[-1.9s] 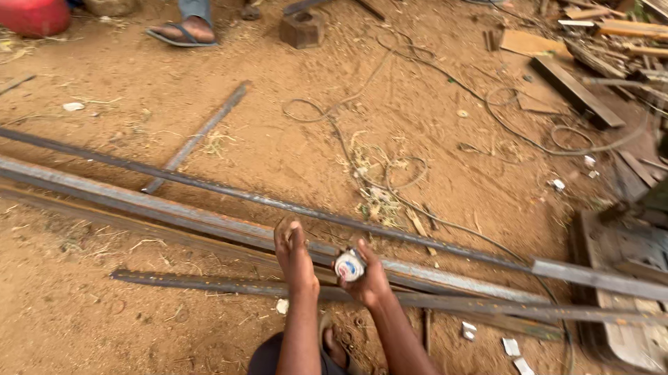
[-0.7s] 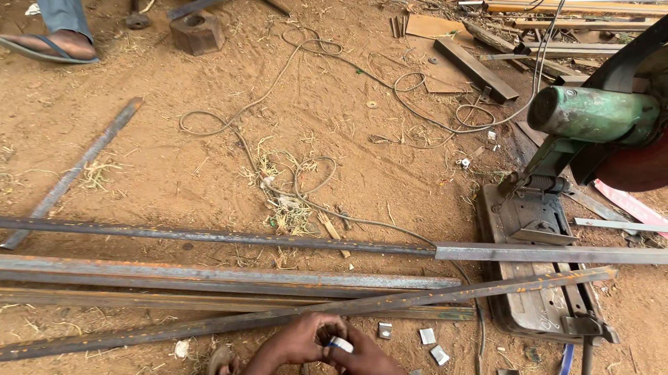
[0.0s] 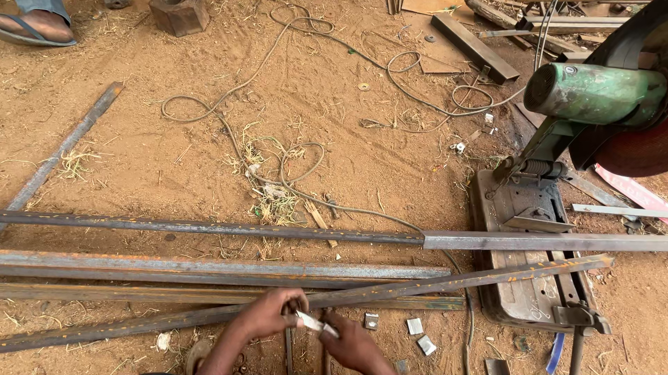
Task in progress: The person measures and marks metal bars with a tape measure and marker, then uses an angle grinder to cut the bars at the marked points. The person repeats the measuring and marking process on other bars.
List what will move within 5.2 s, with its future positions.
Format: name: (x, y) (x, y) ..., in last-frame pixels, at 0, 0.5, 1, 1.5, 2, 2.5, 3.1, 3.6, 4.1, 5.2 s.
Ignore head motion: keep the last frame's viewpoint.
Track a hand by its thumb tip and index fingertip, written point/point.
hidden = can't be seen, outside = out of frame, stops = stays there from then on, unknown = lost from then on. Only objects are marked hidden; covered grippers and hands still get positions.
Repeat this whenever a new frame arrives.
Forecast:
tape measure: (322, 327) (328, 325) (328, 328) (327, 329) (329, 327) (335, 317) (366, 279) (223, 279) (188, 289) (386, 267)
left hand: (303, 326)/(304, 315) (303, 325)/(302, 321) (304, 328)/(298, 325) (304, 330)/(297, 328) (306, 329)/(304, 325) (299, 315)/(299, 315) (167, 250)/(167, 240) (173, 241)/(163, 228) (179, 241)/(173, 229) (146, 264)/(141, 255)
right hand: (320, 334)/(323, 331) (330, 326)/(333, 327) (331, 327)/(333, 328) (334, 328)/(333, 331) (333, 325)/(334, 326) (339, 316)/(341, 320) (361, 273)/(372, 269) (217, 285)/(227, 277) (201, 283)/(201, 255) (374, 271)/(382, 265)

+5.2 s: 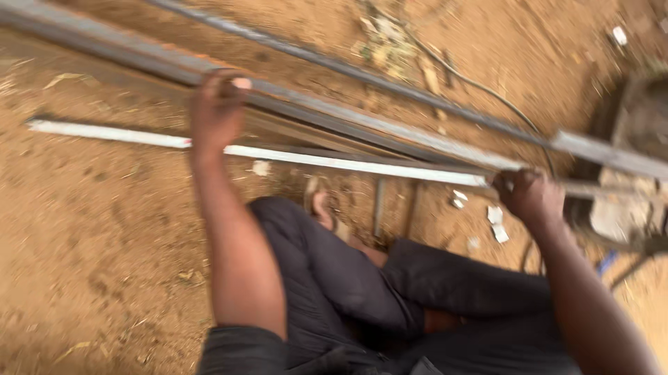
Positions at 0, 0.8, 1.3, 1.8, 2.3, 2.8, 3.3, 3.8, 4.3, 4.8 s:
tape measure: (501, 182) (497, 186) (486, 183) (497, 186) (495, 178) (498, 201) (504, 204) (520, 205) (544, 200) (557, 204)
left hand: (244, 89)/(240, 76) (384, 138)/(386, 132) (563, 180)/(565, 174) (577, 249)/(580, 251) (587, 246)/(596, 248) (521, 172)/(527, 164) (397, 179)/(397, 174) (394, 184)/(393, 176) stops
right hand: (486, 182)/(494, 177) (498, 181)/(500, 182) (498, 180)/(503, 171) (510, 183)/(511, 180) (507, 185)/(508, 181) (512, 194)/(503, 195) (505, 200)/(506, 200) (508, 203)/(524, 204) (528, 204)/(540, 198) (544, 205)/(559, 201)

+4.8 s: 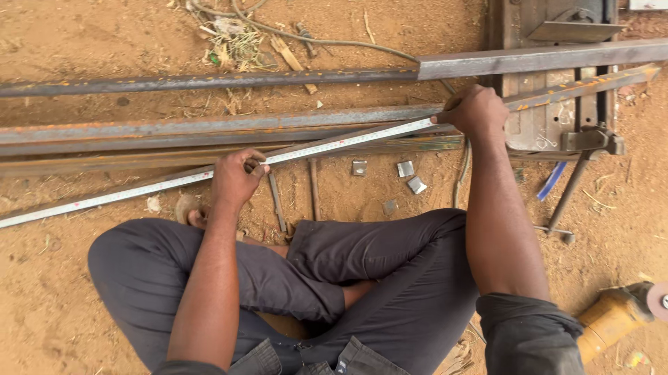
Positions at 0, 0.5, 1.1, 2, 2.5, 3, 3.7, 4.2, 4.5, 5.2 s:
tape measure: (445, 117) (444, 115) (411, 130) (346, 144) stops
left hand: (267, 170)/(263, 162) (282, 175)/(284, 161) (284, 184)/(301, 159) (289, 186)/(301, 160) (315, 151)/(314, 144) (310, 150)/(313, 145) (292, 151)/(292, 149) (295, 168)/(292, 162) (296, 167)/(295, 161) (306, 174)/(297, 143)
right hand: (431, 124)/(447, 112) (430, 123)/(447, 111) (398, 138)/(413, 128) (338, 149)/(355, 143) (339, 151)/(354, 143) (340, 150)/(356, 142) (342, 148)/(360, 139) (341, 151)/(359, 145) stops

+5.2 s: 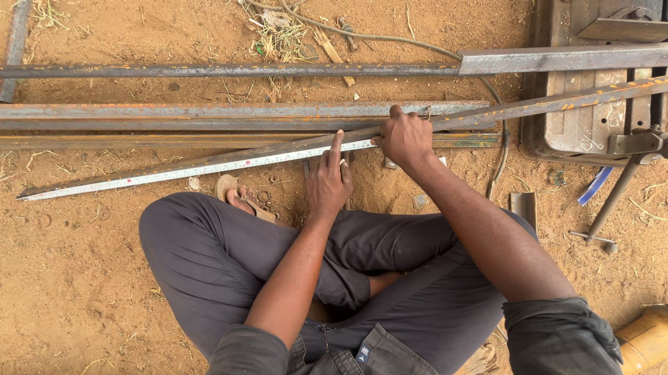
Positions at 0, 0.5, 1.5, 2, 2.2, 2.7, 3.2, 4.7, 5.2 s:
tape measure: (382, 140) (382, 140) (389, 134) (391, 132) (393, 131) (390, 131) (392, 127) (390, 140) (386, 141)
left hand: (341, 166)/(335, 133) (344, 175)/(343, 142) (350, 172)/(345, 139) (349, 168)/(343, 144) (342, 161)/(336, 146) (341, 159)/(339, 151) (343, 156)/(342, 149) (344, 151)/(341, 143) (350, 147)/(352, 142)
right hand: (373, 144)/(390, 138) (373, 146)/(390, 139) (376, 139)/(405, 119) (381, 140)/(403, 126) (383, 138)/(405, 124) (379, 138)/(394, 131) (379, 136)/(397, 129) (379, 144)/(400, 136) (378, 147)/(396, 141)

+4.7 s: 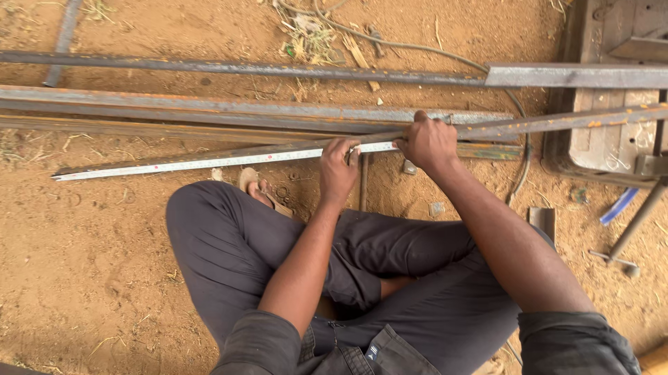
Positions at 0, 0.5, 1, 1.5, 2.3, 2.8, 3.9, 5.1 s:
left hand: (360, 151)/(357, 142) (366, 147)/(368, 142) (368, 149)/(369, 147) (370, 151)/(370, 149) (370, 151)/(370, 148) (369, 150)/(371, 147) (335, 148)/(339, 146) (339, 153)/(343, 152)

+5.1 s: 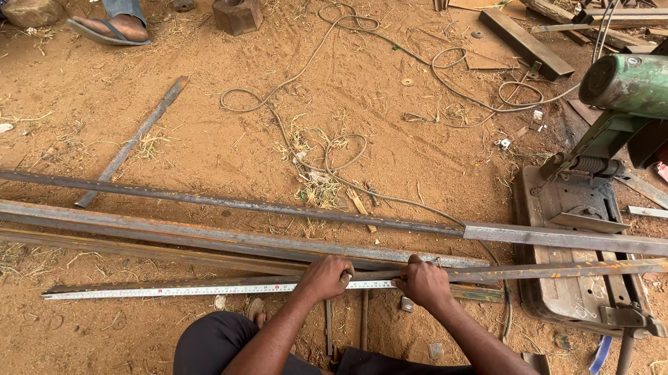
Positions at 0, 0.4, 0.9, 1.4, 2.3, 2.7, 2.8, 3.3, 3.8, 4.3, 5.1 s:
left hand: (345, 278)/(348, 278) (345, 277)/(349, 277) (344, 278)/(349, 277) (345, 277)/(349, 276) (343, 276)/(348, 276) (342, 276)/(349, 276) (341, 276)/(348, 276) (345, 273)/(354, 259) (340, 248)/(322, 208) (343, 255)/(332, 216) (343, 265)/(348, 241)

